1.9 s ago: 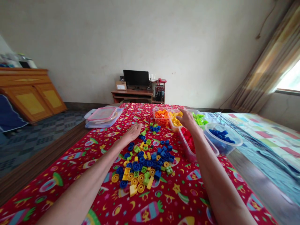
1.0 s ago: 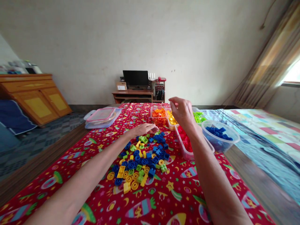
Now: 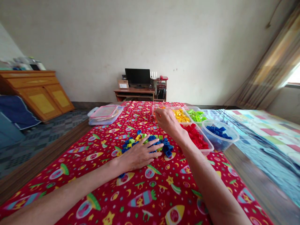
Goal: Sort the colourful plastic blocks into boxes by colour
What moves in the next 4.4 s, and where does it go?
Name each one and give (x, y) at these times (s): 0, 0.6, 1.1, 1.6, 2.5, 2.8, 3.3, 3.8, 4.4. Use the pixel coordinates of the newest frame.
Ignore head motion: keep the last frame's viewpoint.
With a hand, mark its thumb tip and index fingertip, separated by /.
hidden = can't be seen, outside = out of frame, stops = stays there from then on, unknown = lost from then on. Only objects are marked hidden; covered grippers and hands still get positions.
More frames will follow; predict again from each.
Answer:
pile of mixed plastic blocks: (149, 146) (148, 147) (150, 144) (152, 145) (140, 150) stops
handful of yellow blocks: hidden hidden hidden hidden hidden (142, 133) (144, 133) (152, 125) (178, 115)
left hand: (153, 161)/(164, 157) (134, 167)/(134, 142) (137, 149)/(138, 131) (144, 149)/(144, 134) (143, 143)/(144, 138) (142, 138)/(143, 129) (142, 134)/(144, 129) (134, 132)/(137, 127) (134, 134)/(138, 131)
right hand: (158, 115)/(156, 119) (155, 126)/(153, 129) (158, 126)/(156, 128) (158, 128)/(155, 130) (149, 140)/(144, 138) (149, 134)/(141, 129) (145, 136)/(142, 134) (153, 127)/(149, 123) (178, 116)/(176, 116)

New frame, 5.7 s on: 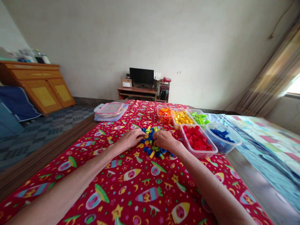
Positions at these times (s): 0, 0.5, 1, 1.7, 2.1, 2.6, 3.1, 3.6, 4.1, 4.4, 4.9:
handful of yellow blocks: hidden hidden hidden hidden hidden (143, 143) (150, 134) (152, 132) hidden hidden hidden
left hand: (144, 137)/(146, 138) (146, 137)/(148, 137) (143, 138)/(145, 137) (148, 134)/(147, 134) (145, 135)/(145, 137) (141, 150)/(143, 148) (148, 136)/(146, 133) (150, 138)/(151, 133) (136, 155)/(136, 153) (137, 162)/(139, 157) (137, 160)/(140, 159)
right hand: (156, 141)/(153, 139) (161, 135)/(157, 136) (156, 143)/(153, 144) (158, 138)/(155, 139) (154, 136)/(152, 137) (156, 142)/(153, 143) (149, 132)/(149, 136) (150, 133)/(153, 137) (181, 110)/(181, 113) (176, 110)/(175, 111) (147, 143)/(145, 143)

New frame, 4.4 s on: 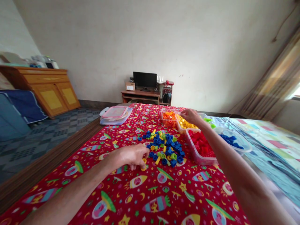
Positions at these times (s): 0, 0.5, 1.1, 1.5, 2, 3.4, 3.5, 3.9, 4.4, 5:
handful of yellow blocks: hidden hidden hidden hidden (146, 145) (153, 140) (155, 142) (157, 146) (159, 142) (175, 127)
left hand: (144, 168)/(145, 163) (143, 165)/(146, 164) (146, 151)/(149, 154) (148, 151)/(150, 154) (147, 148)/(148, 148) (153, 144)/(156, 140) (155, 145)/(159, 142) (156, 138)/(159, 133) (150, 137)/(153, 136) (147, 139)/(151, 137)
right hand: (182, 115)/(180, 115) (152, 148)/(150, 148) (166, 145)/(164, 145) (166, 146)/(162, 146) (158, 160)/(156, 161) (160, 134)/(154, 139) (159, 134)/(154, 138) (157, 135)/(155, 139) (155, 135)/(159, 138) (170, 127)/(172, 129)

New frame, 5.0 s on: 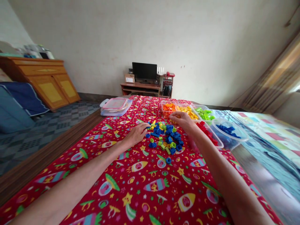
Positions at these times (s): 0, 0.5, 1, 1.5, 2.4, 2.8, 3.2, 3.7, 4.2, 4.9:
left hand: (147, 130)/(151, 128) (146, 129)/(150, 125) (144, 129)/(149, 125) (145, 131)/(150, 127) (145, 130)/(150, 126) (151, 134)/(153, 127) (163, 146)/(164, 131) (155, 135)/(155, 134) (151, 131)/(154, 132) (151, 131)/(155, 131)
right hand: (169, 116)/(171, 119) (186, 99)/(188, 101) (141, 163)/(140, 166) (117, 221)/(112, 197) (158, 134)/(155, 133) (169, 147)/(166, 136) (167, 138)/(161, 136) (172, 132)/(170, 128) (170, 133)/(164, 130) (171, 125)/(171, 120)

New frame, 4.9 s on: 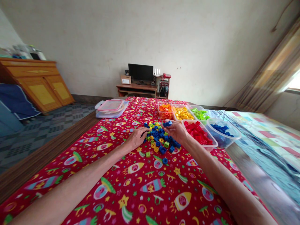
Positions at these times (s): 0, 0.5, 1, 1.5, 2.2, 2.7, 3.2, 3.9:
blue plastic block: (167, 124) (166, 127) (180, 119) hidden hidden hidden hidden hidden
right hand: (167, 125)/(167, 121) (172, 116)/(168, 121) (171, 118)/(172, 122) (221, 112)/(220, 118) (173, 130)/(172, 131) (182, 122)/(177, 121) (217, 115)/(216, 111) (174, 134)/(170, 133)

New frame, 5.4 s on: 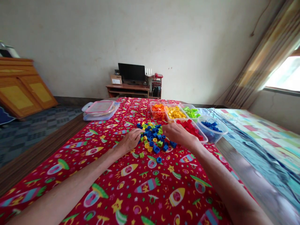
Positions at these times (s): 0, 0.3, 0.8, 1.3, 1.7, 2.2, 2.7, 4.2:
blue plastic block: hidden (166, 142) (179, 115) hidden hidden hidden hidden hidden
right hand: (167, 132)/(165, 135) (169, 140)/(166, 141) (179, 116)/(174, 116) (200, 112)/(198, 110) (164, 141)/(159, 140) (163, 139)/(159, 138) (167, 148)/(163, 142) (207, 111)/(203, 106)

